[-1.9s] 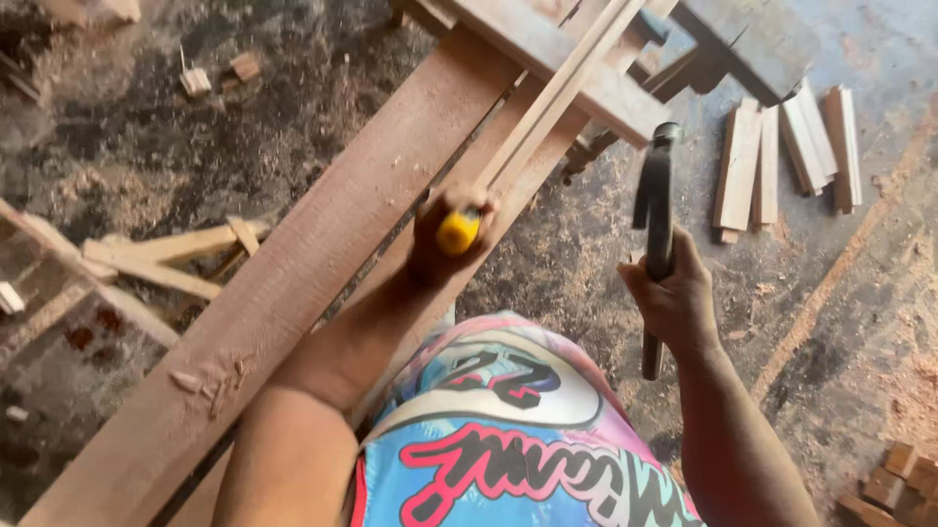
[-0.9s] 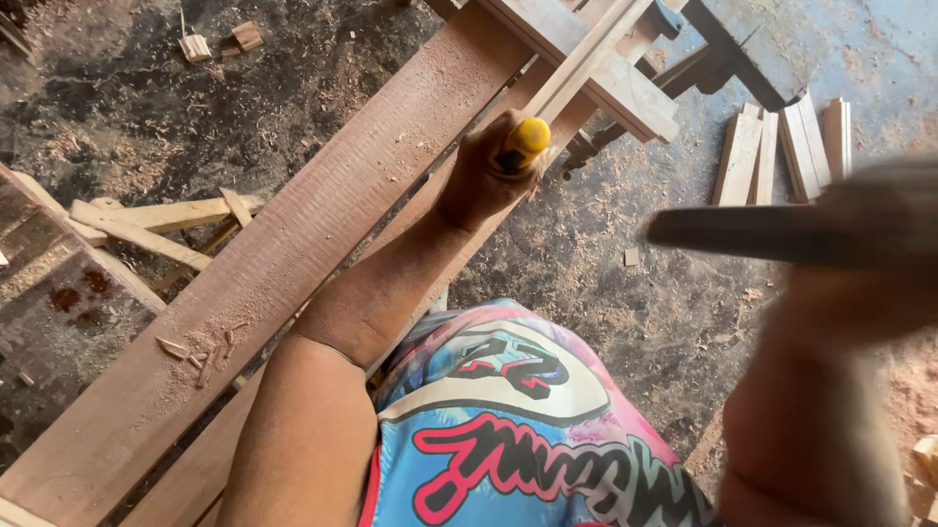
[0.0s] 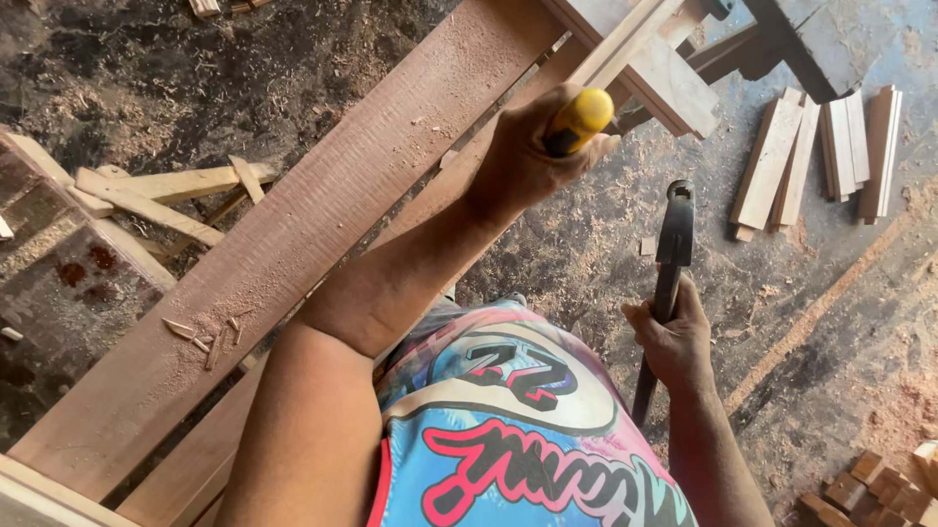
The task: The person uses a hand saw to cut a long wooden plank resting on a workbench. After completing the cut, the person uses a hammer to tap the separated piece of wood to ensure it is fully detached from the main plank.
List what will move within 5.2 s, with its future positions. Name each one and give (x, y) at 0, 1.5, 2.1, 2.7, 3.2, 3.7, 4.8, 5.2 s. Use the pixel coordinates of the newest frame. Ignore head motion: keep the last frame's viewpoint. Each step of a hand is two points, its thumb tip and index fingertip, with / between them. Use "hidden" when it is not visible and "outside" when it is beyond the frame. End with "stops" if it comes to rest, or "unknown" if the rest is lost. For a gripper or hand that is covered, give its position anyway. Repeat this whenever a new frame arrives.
black claw hammer: (667, 285) (671, 152) (626, 266) (642, 347) (603, 363) (597, 404) (639, 440) (634, 410)
yellow-handled chisel: (564, 135) (507, 155) (491, 193) (551, 194) (360, 361) (308, 383) (291, 312) (307, 350)
long grooved wooden strip with cut marks: (498, 179) (498, 179) (498, 179) (498, 179) (432, 300) (415, 321) (371, 297) (395, 325)
left hand: (605, 138)/(593, 114) (538, 159)/(530, 151) (514, 194)/(509, 187) (566, 204)/(581, 180) (442, 383)/(407, 325) (395, 394)/(361, 325) (346, 334)/(316, 294) (380, 358)/(353, 333)
right hand: (631, 308)/(659, 271) (651, 225)/(674, 161) (602, 303)/(621, 274) (616, 365)/(634, 338) (592, 395)/(603, 368) (585, 437)/(596, 416) (622, 467)/(628, 457) (624, 444)/(629, 426)

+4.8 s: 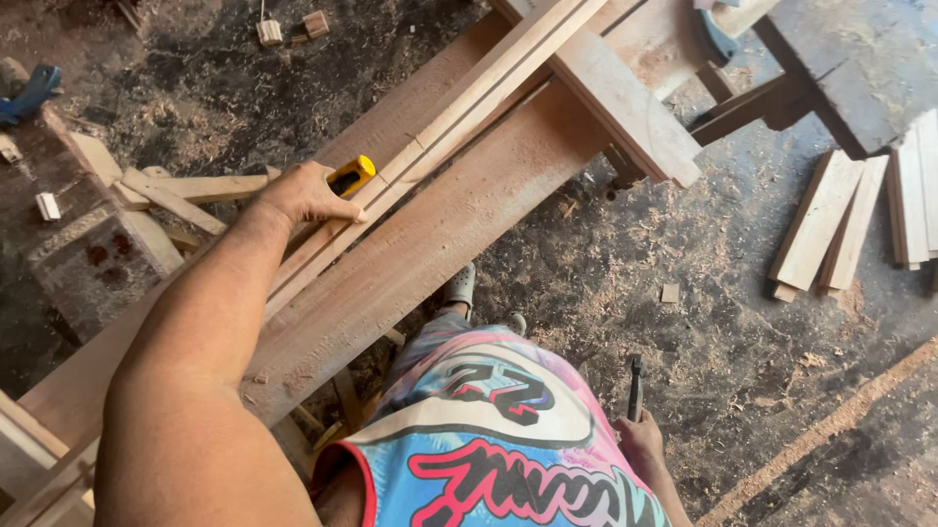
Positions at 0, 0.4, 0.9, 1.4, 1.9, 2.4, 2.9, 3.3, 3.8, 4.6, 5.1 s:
black claw hammer: (635, 398) (633, 368) (629, 354) (642, 376) (702, 354) (739, 337) (734, 333) (909, 230) (848, 124) (729, 247) (728, 254)
yellow-handled chisel: (319, 196) (326, 219) (381, 210) (360, 152) (476, 124) (549, 150) (566, 152) (592, 158) (581, 160) (522, 228) (595, 143)
long grooved wooden strip with cut marks: (384, 187) (395, 199) (437, 145) stops
left hand: (361, 219)/(343, 192) (385, 241)/(365, 213) (427, 214)/(398, 201) (302, 88)/(362, 93) (521, 135)/(488, 104) (592, 156)/(575, 123) (608, 169)/(599, 131) (620, 166)/(612, 145) (605, 167)/(598, 152) (553, 240)/(540, 231) (628, 149)/(622, 128)
right hand: (614, 421)/(623, 415) (619, 397)/(627, 385) (617, 381)/(628, 370) (629, 401)/(638, 390) (677, 377)/(692, 359) (707, 366)/(727, 339) (706, 357)/(725, 326) (763, 277)/(787, 264) (699, 210)/(714, 180) (684, 270)/(714, 239) (681, 290)/(715, 253)

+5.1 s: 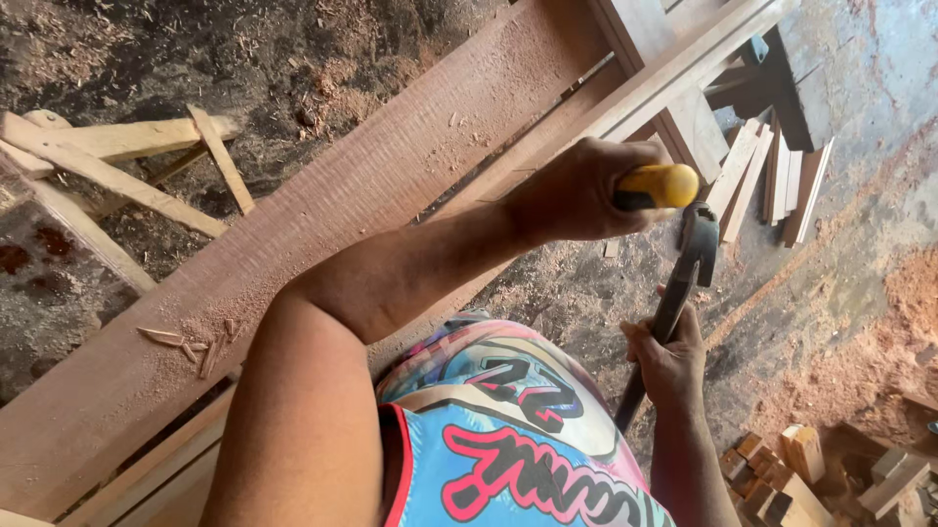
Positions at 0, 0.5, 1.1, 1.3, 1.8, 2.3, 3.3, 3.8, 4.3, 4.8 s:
black claw hammer: (674, 300) (705, 293) (727, 236) (882, 371) (681, 263) (599, 254) (599, 279) (650, 264) (668, 302) (667, 334)
yellow-handled chisel: (630, 190) (594, 214) (588, 196) (585, 196) (587, 205) (489, 275) (520, 255) (553, 229) (581, 250) (581, 275)
left hand: (663, 211)/(668, 189) (628, 236)/(623, 209) (605, 214)/(613, 197) (598, 217)/(606, 200) (615, 233)/(612, 205) (540, 296)/(527, 266) (569, 286)/(555, 240) (578, 256)/(590, 227) (614, 281)/(613, 261) (607, 298)/(619, 284)
right hand: (628, 324)/(660, 292) (650, 320)/(684, 284) (701, 296)/(738, 253) (715, 294)/(753, 249) (639, 296)/(662, 277) (578, 275)/(592, 251) (574, 303)/(587, 290) (613, 292)/(634, 274) (708, 347)/(704, 329) (703, 392)/(734, 351)

